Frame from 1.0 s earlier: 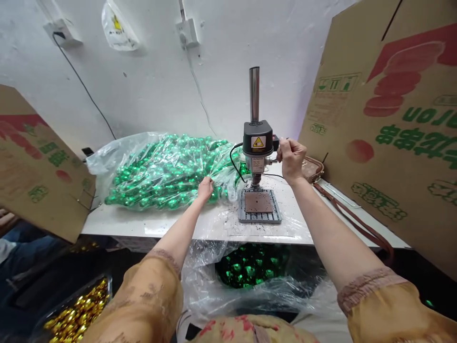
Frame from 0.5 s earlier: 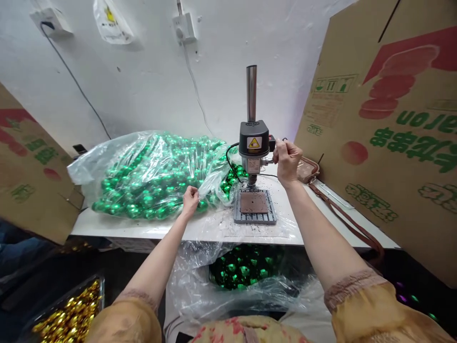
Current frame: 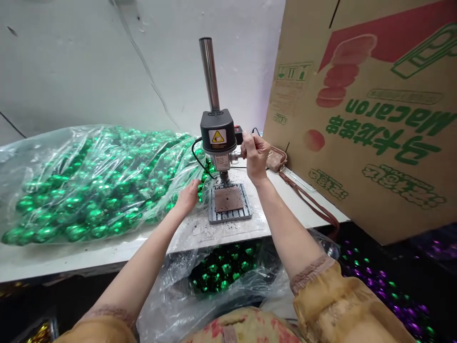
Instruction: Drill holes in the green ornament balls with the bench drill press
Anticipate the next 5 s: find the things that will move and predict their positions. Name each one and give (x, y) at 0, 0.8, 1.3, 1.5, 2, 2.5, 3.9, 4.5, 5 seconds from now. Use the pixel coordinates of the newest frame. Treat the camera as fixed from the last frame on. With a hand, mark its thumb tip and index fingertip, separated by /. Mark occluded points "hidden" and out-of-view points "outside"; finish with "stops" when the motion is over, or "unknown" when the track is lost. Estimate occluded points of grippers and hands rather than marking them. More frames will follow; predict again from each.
green ornament ball: hidden (200, 189) (214, 195) (218, 193) (225, 193) (228, 196) (229, 196) (224, 250) hidden
drill press feed lever: (243, 149) (243, 152) (241, 153) (240, 153) (240, 152) (240, 151) (241, 162) (238, 152) (235, 152)
left hand: (194, 191)/(202, 186) (204, 197)/(201, 184) (214, 191)/(211, 191) (222, 192)/(214, 190) (229, 195)/(222, 189) (233, 201)/(226, 189) (233, 200)/(226, 190) (231, 264)/(230, 245) (209, 187)/(208, 185)
right hand: (247, 129)/(247, 152) (247, 134)/(248, 156) (245, 135)/(248, 156) (245, 134)/(248, 156) (245, 135)/(249, 156) (245, 137)/(250, 158) (244, 164)/(257, 179) (244, 130)/(247, 149) (243, 131)/(247, 150)

